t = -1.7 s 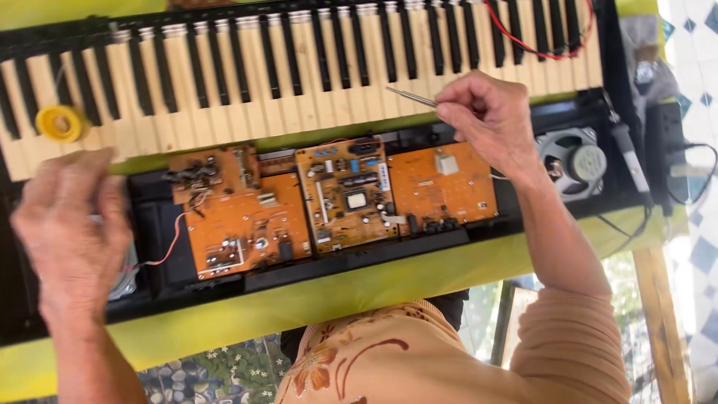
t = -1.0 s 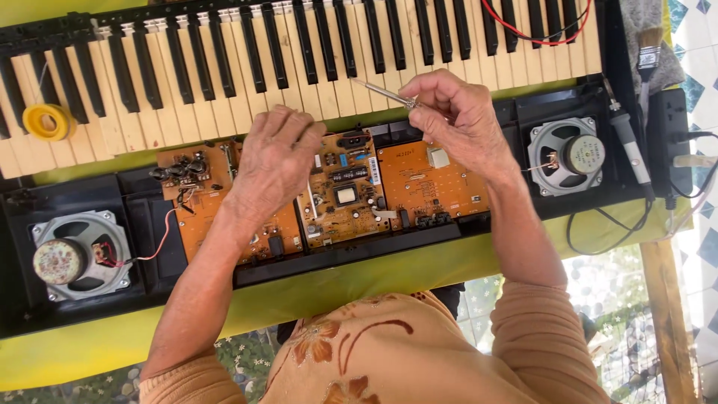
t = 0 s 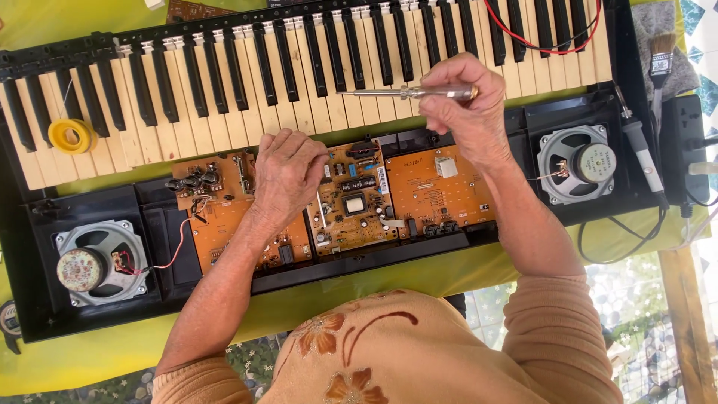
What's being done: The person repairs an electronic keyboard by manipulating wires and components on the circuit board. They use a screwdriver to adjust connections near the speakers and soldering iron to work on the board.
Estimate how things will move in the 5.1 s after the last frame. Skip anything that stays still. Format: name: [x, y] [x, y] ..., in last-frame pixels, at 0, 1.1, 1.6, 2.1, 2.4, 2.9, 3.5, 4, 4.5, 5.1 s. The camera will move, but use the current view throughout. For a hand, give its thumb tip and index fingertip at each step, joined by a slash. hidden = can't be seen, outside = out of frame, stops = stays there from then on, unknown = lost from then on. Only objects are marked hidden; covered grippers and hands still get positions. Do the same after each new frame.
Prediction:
clear-handled tester screwdriver: [408, 92] [408, 115] [418, 109] [417, 115] [411, 121] [401, 115] [345, 162] [336, 155] [355, 155] [349, 163]
thin brown wire: hidden hidden hidden hidden hidden [339, 147] [317, 152] [317, 151] [328, 149] [326, 150]
left hand: [323, 152]/[322, 152] [347, 145]/[344, 147] [331, 169]/[340, 172] [333, 171]/[339, 174] [340, 173]/[343, 176] [325, 147]/[321, 151] [295, 161]/[293, 166] [304, 170]/[300, 169] [308, 161]/[306, 158] [309, 162]/[304, 164]
right hand: [424, 94]/[429, 81] [401, 105]/[405, 108] [415, 89]/[420, 95] [412, 99]/[414, 105] [405, 113]/[406, 111] [412, 100]/[405, 101] [328, 177]/[326, 162] [326, 158]/[325, 148] [340, 154]/[345, 150] [334, 162]/[337, 158]

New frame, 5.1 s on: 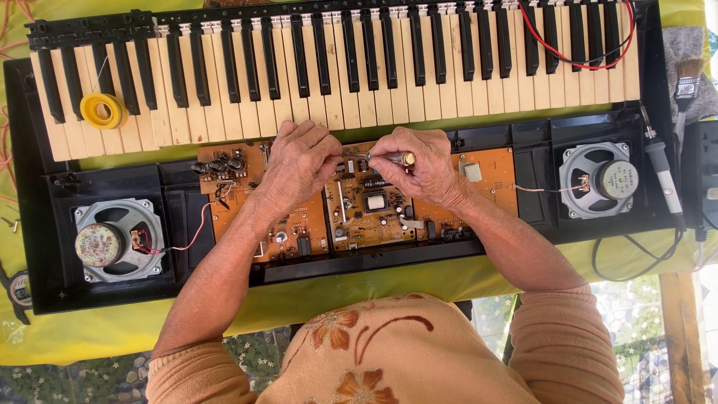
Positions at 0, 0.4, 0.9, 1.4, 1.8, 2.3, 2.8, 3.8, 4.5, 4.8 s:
clear-handled tester screwdriver: [384, 157] [368, 165] [376, 161] [390, 156] [382, 163] [399, 155] [374, 164] [371, 156] [397, 150] [423, 149]
thin brown wire: [357, 144] [359, 144] [359, 143] [358, 142] [359, 144] [366, 146] [368, 131] [367, 129] [365, 127] [367, 137]
left hand: [338, 155]/[334, 156] [338, 155]/[332, 162] [342, 152]/[334, 158] [333, 156]/[334, 155] [339, 152]/[339, 151] [351, 157]/[345, 155] [349, 154]/[343, 157] [348, 152]/[341, 160] [350, 152]/[339, 162] [349, 146]/[348, 146]
right hand: [370, 155]/[372, 152] [359, 173]/[356, 163] [365, 165]/[365, 155] [372, 156]/[377, 153] [365, 162]/[368, 154] [391, 152]/[393, 148] [372, 187]/[366, 182] [364, 173]/[378, 180] [387, 141]/[392, 140] [414, 136]/[419, 134]

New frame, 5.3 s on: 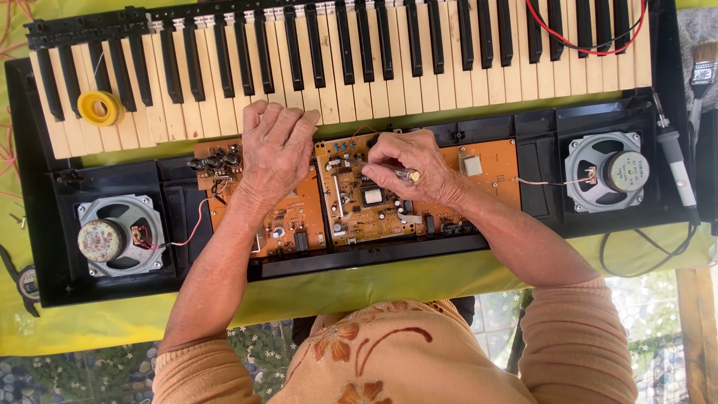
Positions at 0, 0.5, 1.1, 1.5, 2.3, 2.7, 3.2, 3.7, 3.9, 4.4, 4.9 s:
clear-handled tester screwdriver: [395, 171] [379, 164] [416, 142] [437, 122] [419, 140] [409, 139] [414, 144] [423, 135] [424, 139] [395, 163] [377, 163]
left hand: [309, 123]/[317, 117] [341, 145]/[339, 139] [354, 146]/[348, 128] [360, 135]/[364, 129] [356, 146]/[369, 148] [368, 149]/[366, 146] [355, 154]/[388, 130] [355, 132]/[372, 115] [348, 109]/[351, 94] [345, 157]/[339, 147] [354, 142]/[354, 139]
right hand: [364, 163]/[370, 170] [377, 164]/[363, 120] [429, 141]/[423, 80] [448, 117]/[448, 66] [422, 135]/[413, 98] [410, 135]/[403, 104] [405, 136]/[399, 110] [450, 124]/[433, 89] [448, 122]/[448, 78] [395, 157]/[387, 112] [373, 156]/[373, 115]

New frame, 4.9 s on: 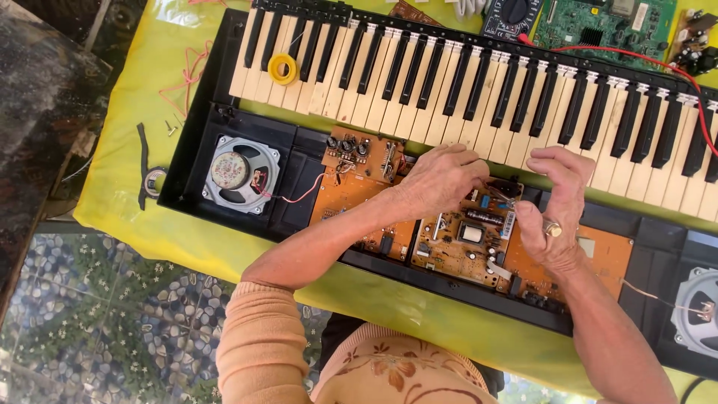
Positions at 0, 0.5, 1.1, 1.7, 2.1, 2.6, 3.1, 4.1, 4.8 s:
clear-handled tester screwdriver: [521, 208] [522, 213] [514, 211] [505, 214] [505, 208] [513, 208] stops
left hand: [478, 181]/[482, 178] [491, 193]/[489, 186] [490, 190]/[485, 188] [488, 185]/[480, 182] [485, 187]/[484, 182] [466, 192]/[464, 184] [462, 188]/[457, 186] [469, 180]/[460, 182] [467, 176]/[460, 177]
right hand: [524, 200]/[533, 165] [532, 203]/[535, 175] [484, 210]/[511, 200] [486, 213]/[502, 196] [489, 208]/[503, 192] [500, 212]/[514, 195] [502, 208]/[514, 192] stops

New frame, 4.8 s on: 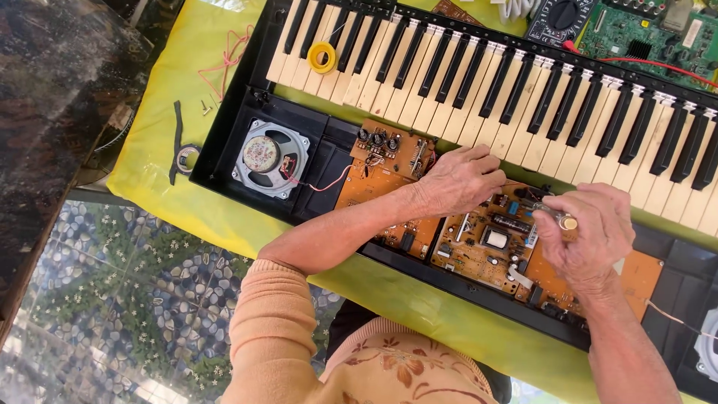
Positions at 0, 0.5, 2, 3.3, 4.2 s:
clear-handled tester screwdriver: [553, 214] [561, 214] [575, 211] [608, 211] [601, 209]
left hand: [500, 181]/[493, 181] [499, 183]/[495, 180] [494, 183]/[489, 185] [538, 183]/[533, 183] [538, 184]/[526, 193]
right hand: [538, 211]/[553, 202] [546, 209]/[563, 201] [562, 209]/[569, 196] [593, 206]/[600, 199] [588, 204]/[595, 197]

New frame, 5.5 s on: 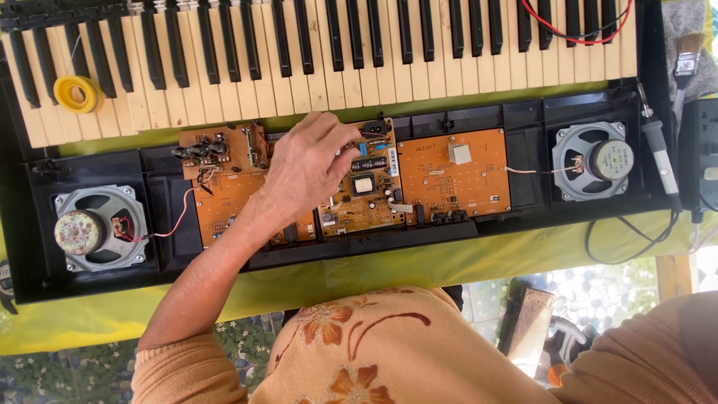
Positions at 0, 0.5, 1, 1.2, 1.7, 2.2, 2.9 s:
clear-handled tester screwdriver: hidden hidden hidden [485, 202] [430, 201] stops
left hand: [352, 143]/[356, 139] [362, 179]/[367, 169] [358, 198]/[355, 168] [358, 199]/[354, 168] [363, 194]/[357, 163] [363, 195]/[358, 164] [364, 199]/[362, 171]

